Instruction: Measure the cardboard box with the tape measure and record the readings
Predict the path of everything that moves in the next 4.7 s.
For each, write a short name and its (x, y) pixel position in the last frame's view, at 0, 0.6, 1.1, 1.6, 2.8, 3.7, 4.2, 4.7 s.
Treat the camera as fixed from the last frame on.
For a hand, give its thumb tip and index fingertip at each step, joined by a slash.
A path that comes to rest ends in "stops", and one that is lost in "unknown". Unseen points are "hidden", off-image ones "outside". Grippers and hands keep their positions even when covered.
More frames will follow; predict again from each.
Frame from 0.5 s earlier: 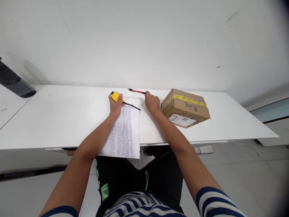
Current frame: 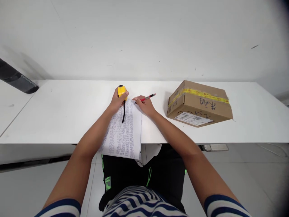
yellow tape measure: (122, 91) (122, 92) (123, 92) (123, 91) (123, 92) (120, 91) (119, 87) (155, 103)
red and black pen: (145, 99) (145, 98) (146, 97) (146, 97) (146, 97) (136, 102) (136, 102) hidden
left hand: (128, 90)/(124, 90) (129, 90)/(125, 90) (130, 91)/(125, 89) (130, 91)/(125, 88) (130, 92)/(124, 86) (128, 89)/(121, 85) (126, 91)/(113, 79) (153, 102)/(151, 83)
right hand: (135, 97)/(134, 100) (135, 99)/(137, 103) (135, 97)/(138, 103) (135, 98)/(139, 103) (137, 97)/(141, 103) (141, 99)/(136, 91) (124, 106)/(127, 88) (147, 112)/(159, 87)

